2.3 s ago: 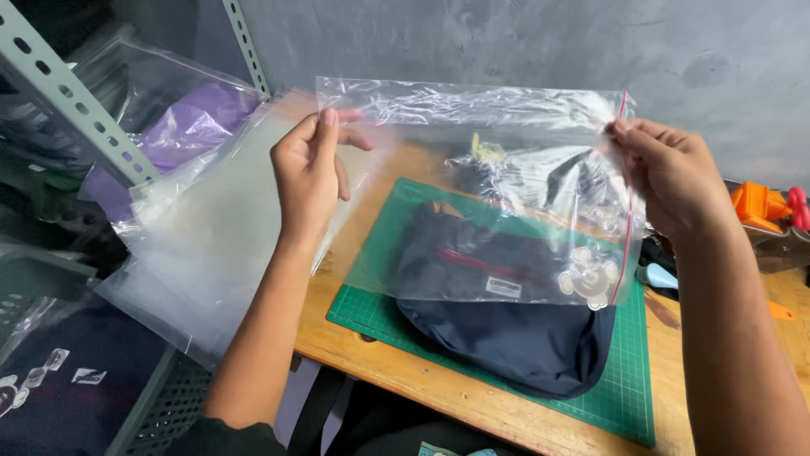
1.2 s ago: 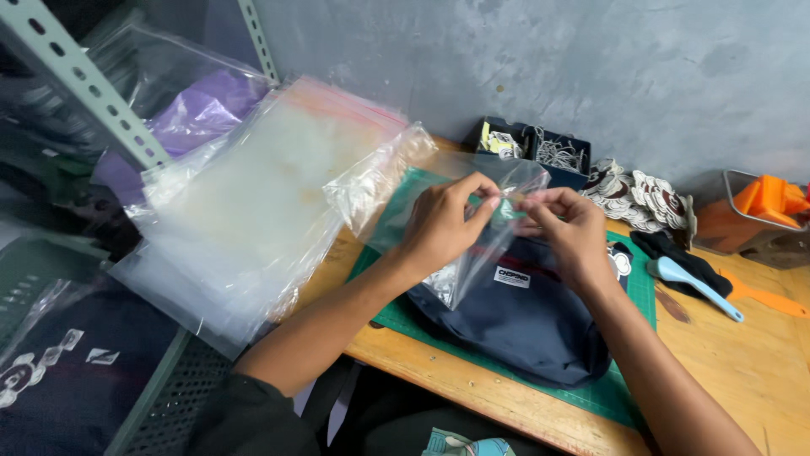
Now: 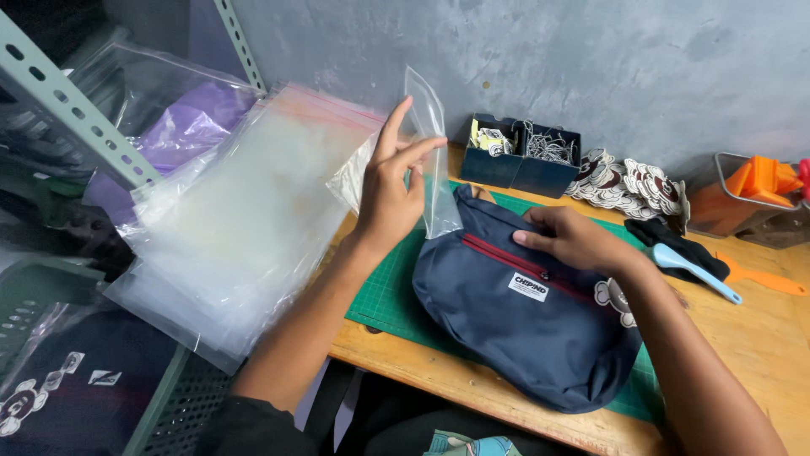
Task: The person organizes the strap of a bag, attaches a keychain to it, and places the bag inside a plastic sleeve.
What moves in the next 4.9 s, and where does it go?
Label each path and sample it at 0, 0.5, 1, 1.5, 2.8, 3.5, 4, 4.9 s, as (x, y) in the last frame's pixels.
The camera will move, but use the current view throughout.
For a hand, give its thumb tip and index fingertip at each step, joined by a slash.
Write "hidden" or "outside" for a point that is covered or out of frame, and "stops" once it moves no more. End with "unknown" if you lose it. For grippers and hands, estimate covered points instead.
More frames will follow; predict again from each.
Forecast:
clear plastic zip sleeve: (408, 165) (422, 161) (438, 153) (442, 169) (420, 205) (440, 207) (432, 193) (444, 211)
navy bag with red zipper: (525, 304) (566, 301) (578, 336) (556, 307) (498, 280) (499, 283) (483, 273) (487, 274)
left hand: (406, 170)/(445, 143) (399, 160)/(425, 133) (448, 232)/(470, 238) (430, 255)/(497, 235) (441, 315)/(438, 282) (445, 299)/(437, 292) (427, 285)/(433, 283) (488, 369)/(441, 298)
right hand: (515, 235)/(540, 244) (574, 232)/(569, 245) (566, 265)/(538, 272) (537, 240)/(526, 235) (494, 228)/(492, 200) (514, 229)/(521, 230) (507, 224)/(513, 223) (566, 315)/(530, 242)

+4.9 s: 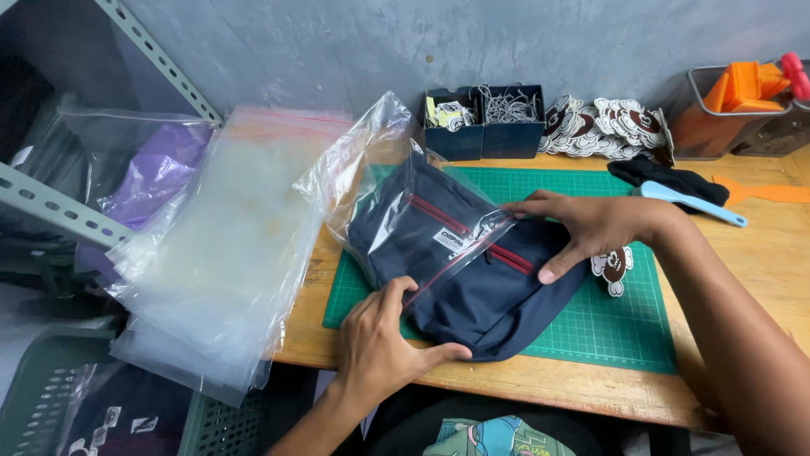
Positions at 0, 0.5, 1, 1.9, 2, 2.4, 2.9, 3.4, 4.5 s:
clear plastic zip sleeve: (399, 203) (400, 205) (396, 211) (391, 202) (391, 205) (395, 204) (393, 202) (390, 203) (414, 214)
navy bag with red zipper: (456, 257) (441, 243) (421, 229) (405, 212) (404, 212) (403, 209) (403, 205) (397, 205) (412, 214)
brown and white bear tag keychain: (613, 265) (613, 265) (613, 265) (539, 237) (536, 235) (509, 230) (492, 226) (482, 250) (522, 223)
left hand: (471, 354)/(412, 292) (445, 318)/(425, 291) (449, 320)/(419, 282) (433, 282)/(439, 260) (438, 267)/(454, 259) (457, 226)/(474, 220) (462, 236)/(488, 206) (470, 234)/(500, 197) (508, 252)/(551, 213)
right hand: (543, 282)/(501, 211) (506, 278)/(492, 209) (506, 281)/(490, 199) (506, 213)/(514, 178) (524, 218)/(522, 191) (505, 223)/(503, 212) (508, 219)/(514, 184) (501, 224)/(491, 198) (511, 214)/(492, 223)

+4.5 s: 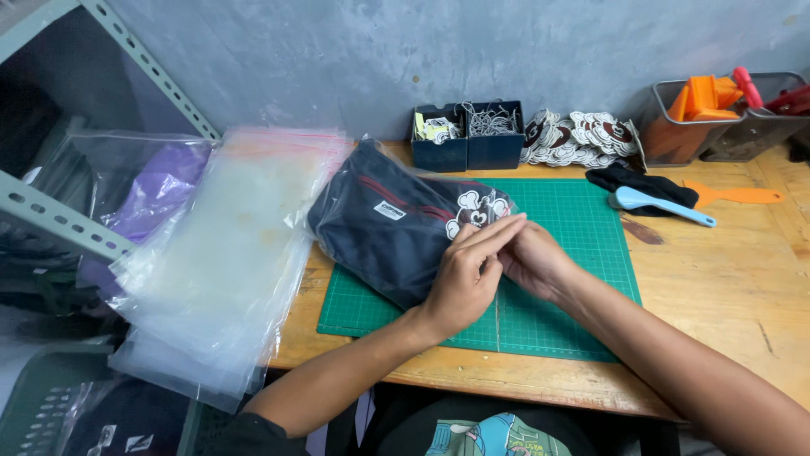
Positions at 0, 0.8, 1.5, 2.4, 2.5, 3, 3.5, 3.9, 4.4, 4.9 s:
brown and white bear tag keychain: (478, 214) (495, 218) (498, 219) (501, 216) (503, 218) (490, 220) (486, 219) (486, 220) (485, 219) (482, 214)
black cloth: (643, 186) (643, 186) (643, 186) (615, 179) (610, 181) (523, 237) (518, 251) (528, 242) (538, 248) (515, 249)
left hand: (492, 258)/(529, 219) (477, 262)/(496, 214) (468, 256)/(499, 225) (466, 254)/(497, 248) (470, 257)/(490, 259) (484, 266)/(489, 261) (484, 266)/(488, 262) (483, 266)/(488, 261) (487, 267)/(484, 260) (476, 253)/(474, 249)
right hand: (498, 224)/(480, 234) (504, 228)/(518, 213) (511, 227)/(512, 225) (616, 182)/(631, 180) (618, 183)/(625, 176) (528, 227)/(520, 213) (514, 244)/(517, 235) (522, 233)/(530, 226) (530, 245)/(535, 229) (495, 251)/(492, 238)

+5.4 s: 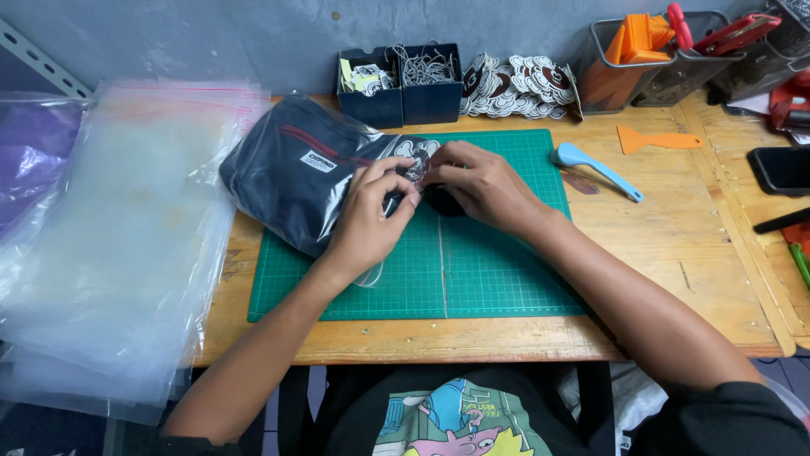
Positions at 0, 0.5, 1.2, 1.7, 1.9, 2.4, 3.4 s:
clear plastic zip sleeve: (327, 177) (333, 178) (336, 180) (334, 182) (341, 183) (340, 181) (346, 193)
navy bag with red zipper: (320, 176) (324, 177) (329, 179) (328, 180) (333, 181) (332, 181) (334, 190)
brown and white bear tag keychain: (415, 160) (420, 157) (420, 160) (419, 158) (428, 154) (426, 157) (424, 179)
black cloth: (447, 199) (458, 189) (456, 181) (452, 191) (445, 211) (567, 143) (592, 166)
left hand: (413, 200)/(413, 199) (407, 193)/(409, 195) (408, 191)/(411, 195) (404, 188)/(408, 193) (413, 193)/(416, 196) (414, 192)/(415, 198) (432, 226)/(428, 229)
right hand: (436, 177)/(425, 186) (446, 173)/(436, 165) (456, 151)/(450, 143) (450, 155)/(444, 141) (427, 181)/(427, 171) (558, 113)/(568, 104) (454, 191)/(452, 164)

